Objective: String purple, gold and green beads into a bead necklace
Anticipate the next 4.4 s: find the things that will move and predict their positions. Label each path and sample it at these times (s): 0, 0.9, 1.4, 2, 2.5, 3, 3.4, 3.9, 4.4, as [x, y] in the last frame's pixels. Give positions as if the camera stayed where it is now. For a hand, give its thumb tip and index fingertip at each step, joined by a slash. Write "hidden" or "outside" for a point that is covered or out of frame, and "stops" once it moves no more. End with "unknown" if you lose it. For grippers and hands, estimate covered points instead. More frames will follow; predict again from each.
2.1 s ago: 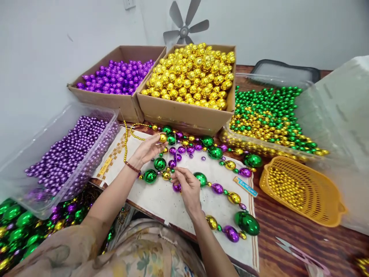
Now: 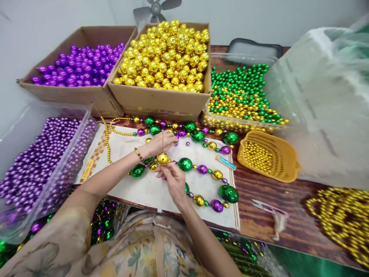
purple, gold and green bead necklace: [184, 167] [187, 165] [179, 164] [177, 165] [168, 171] [153, 166] [149, 167] [153, 165] [157, 164]
long thin beading needle: [163, 146] [165, 146] [156, 143] [149, 144] [125, 114] [140, 101] [151, 94] [161, 85] [135, 116]
large gold bead: [163, 158] [165, 157] [161, 153] [155, 155] [137, 134] hidden hidden hidden [120, 146]
small green bead: hidden hidden [140, 130] [134, 128] [130, 126] hidden hidden hidden [123, 138]
left hand: [175, 145]/[178, 145] [195, 138]/[196, 135] [139, 129]/[140, 126] [132, 126]/[136, 122] [129, 121]/[135, 122] [138, 109]/[140, 117] [134, 122]/[134, 131] [131, 136]/[133, 139] [122, 128]/[129, 137]
right hand: [161, 166]/[158, 168] [165, 165]/[161, 168] [164, 162]/[161, 163] [161, 163]/[157, 164] [140, 142]/[145, 125] [137, 113]/[138, 111] [135, 108]/[139, 113] [149, 106]/[153, 113] [134, 135]/[138, 135]

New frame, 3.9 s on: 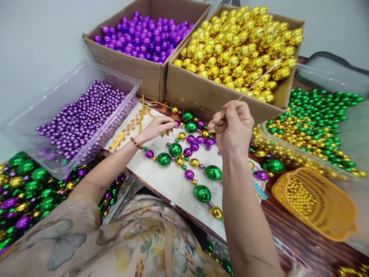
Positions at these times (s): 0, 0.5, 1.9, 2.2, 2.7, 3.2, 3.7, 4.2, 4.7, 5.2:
long thin beading needle: [257, 82] [189, 107] hidden hidden hidden hidden hidden hidden hidden hidden
left hand: [177, 125]/[176, 129] [171, 114]/[173, 125] [159, 124]/[156, 123] [160, 122]/[156, 123] [159, 135]/[161, 129] [167, 135]/[167, 138] [167, 136]/[166, 139] [172, 130]/[174, 132] [181, 132]/[183, 129] [182, 138]/[186, 133]
right hand: [225, 102]/[219, 111] [181, 126]/[182, 127] [163, 135]/[163, 136] [159, 136]/[162, 135] [173, 136]/[174, 138] [178, 135]/[178, 140] [180, 135]/[180, 139] [186, 133]/[184, 136] [186, 135]/[184, 138] [187, 135]/[185, 140]

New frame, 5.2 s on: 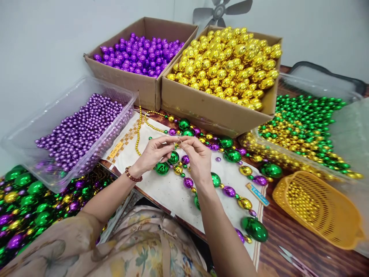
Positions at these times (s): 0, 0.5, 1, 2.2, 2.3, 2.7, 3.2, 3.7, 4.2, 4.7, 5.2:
long thin beading needle: hidden hidden hidden hidden hidden hidden [170, 132] [166, 143] stops
large gold bead: hidden hidden hidden hidden hidden hidden [153, 144] [152, 127] [150, 123] [153, 124] [156, 128]
left hand: [177, 147]/[181, 142] [177, 148]/[182, 142] [177, 148]/[183, 144] [161, 140]/[168, 138] [162, 141]/[168, 139] [162, 143]/[167, 142] [155, 140]/[147, 137] [150, 124]/[153, 123] [147, 119]/[151, 120] [151, 120]/[156, 118] [154, 126]/[160, 119]
right hand: [182, 143]/[180, 148] [183, 143]/[180, 148] [184, 144]/[181, 149] [198, 131]/[198, 138] [185, 133]/[186, 141] [171, 143]/[170, 147] [180, 149]/[182, 151] [173, 158]/[174, 161] [174, 160]/[174, 164] [174, 160]/[173, 163] [173, 157]/[173, 160]

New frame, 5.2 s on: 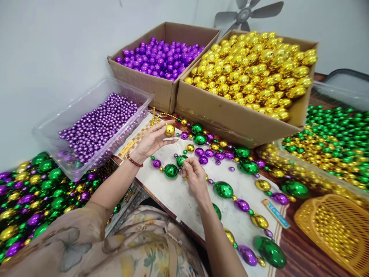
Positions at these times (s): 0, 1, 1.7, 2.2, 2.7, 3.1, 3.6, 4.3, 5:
purple, gold and green bead necklace: [203, 182] [203, 182] [203, 182] [202, 182] [202, 176] [197, 181] [201, 176] stops
long thin beading needle: [179, 148] [178, 145] [175, 144] [173, 143] [164, 123] [187, 125] [220, 128] [264, 178] hidden
large gold bead: [170, 130] [183, 153] [182, 155] [179, 153] [166, 139] [165, 143] [164, 148] [174, 150] [174, 150]
small green bead: hidden [165, 131] [162, 126] [163, 126] [166, 131] hidden hidden [165, 144] [165, 144]
left hand: [169, 128]/[175, 122] [165, 131]/[166, 130] [162, 123]/[165, 123] [164, 123]/[167, 124] [168, 125]/[171, 129] [177, 140]/[175, 143] [174, 142]/[172, 145] [172, 135]/[172, 138] [168, 129]/[168, 130]
right hand: [184, 161]/[183, 164] [185, 159]/[185, 162] [186, 162]/[184, 165] [183, 159]/[182, 162] [178, 142]/[179, 142] [175, 134]/[176, 133] [215, 126]/[215, 131] [246, 180]/[244, 181] [191, 141]/[191, 145]

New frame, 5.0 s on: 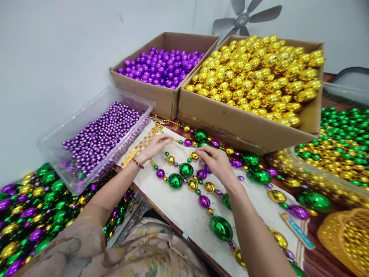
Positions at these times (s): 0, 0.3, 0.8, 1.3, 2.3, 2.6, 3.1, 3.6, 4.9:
purple, gold and green bead necklace: [209, 187] [210, 188] [220, 204] outside [208, 199] [202, 201] [204, 200] [211, 203] [202, 195]
large gold bead: [171, 160] [171, 160] [171, 160] [224, 214] [171, 176] [171, 176] [171, 175] [172, 175] [165, 173]
small green bead: [167, 154] [167, 154] [167, 154] hidden hidden hidden [170, 174] [165, 169] [160, 168]
pink-handled thread snips: outside outside outside outside outside outside outside hidden [270, 217]
left hand: [171, 138]/[171, 138] [163, 116]/[158, 110] [162, 132]/[157, 135] [184, 201]/[177, 209] [171, 169]/[168, 169] [167, 164]/[162, 166] [176, 176]/[171, 175] [170, 166]/[168, 166] [162, 162]/[159, 163]
right hand: [196, 151]/[195, 155] [195, 153]/[194, 158] [212, 150]/[206, 155] [266, 154]/[273, 172] [188, 141]/[185, 140] [165, 165]/[162, 164] [195, 158]/[192, 158] [295, 224]/[288, 222] [254, 212]/[242, 196]

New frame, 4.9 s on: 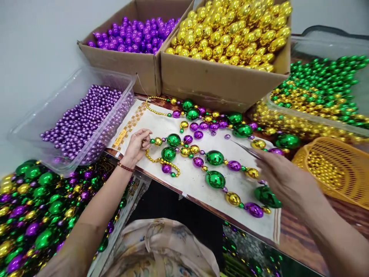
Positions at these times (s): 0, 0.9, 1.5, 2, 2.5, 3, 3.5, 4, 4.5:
purple, gold and green bead necklace: [195, 152] [190, 149] [190, 148] [193, 152] [200, 162] [186, 155] [181, 152] [185, 150] [186, 150]
large gold bead: [158, 142] [157, 142] [157, 141] [157, 142] [182, 144] [161, 139] [153, 139] stops
small green bead: [152, 141] [151, 142] [151, 141] [163, 141] [179, 141] hidden hidden hidden hidden
pink-handled thread snips: [254, 154] [173, 130] [171, 124] [237, 144] [265, 172] [295, 202] stops
left hand: [153, 130]/[150, 133] [151, 131]/[150, 134] [151, 131]/[151, 134] [157, 133]/[154, 135] [183, 131]/[180, 137] [162, 126]/[160, 131] [152, 128]/[151, 133] [152, 130]/[150, 135] [149, 128]/[148, 131]
right hand: [240, 152]/[230, 145] [173, 132]/[175, 132] [171, 127]/[173, 127] [234, 150]/[234, 149] unknown

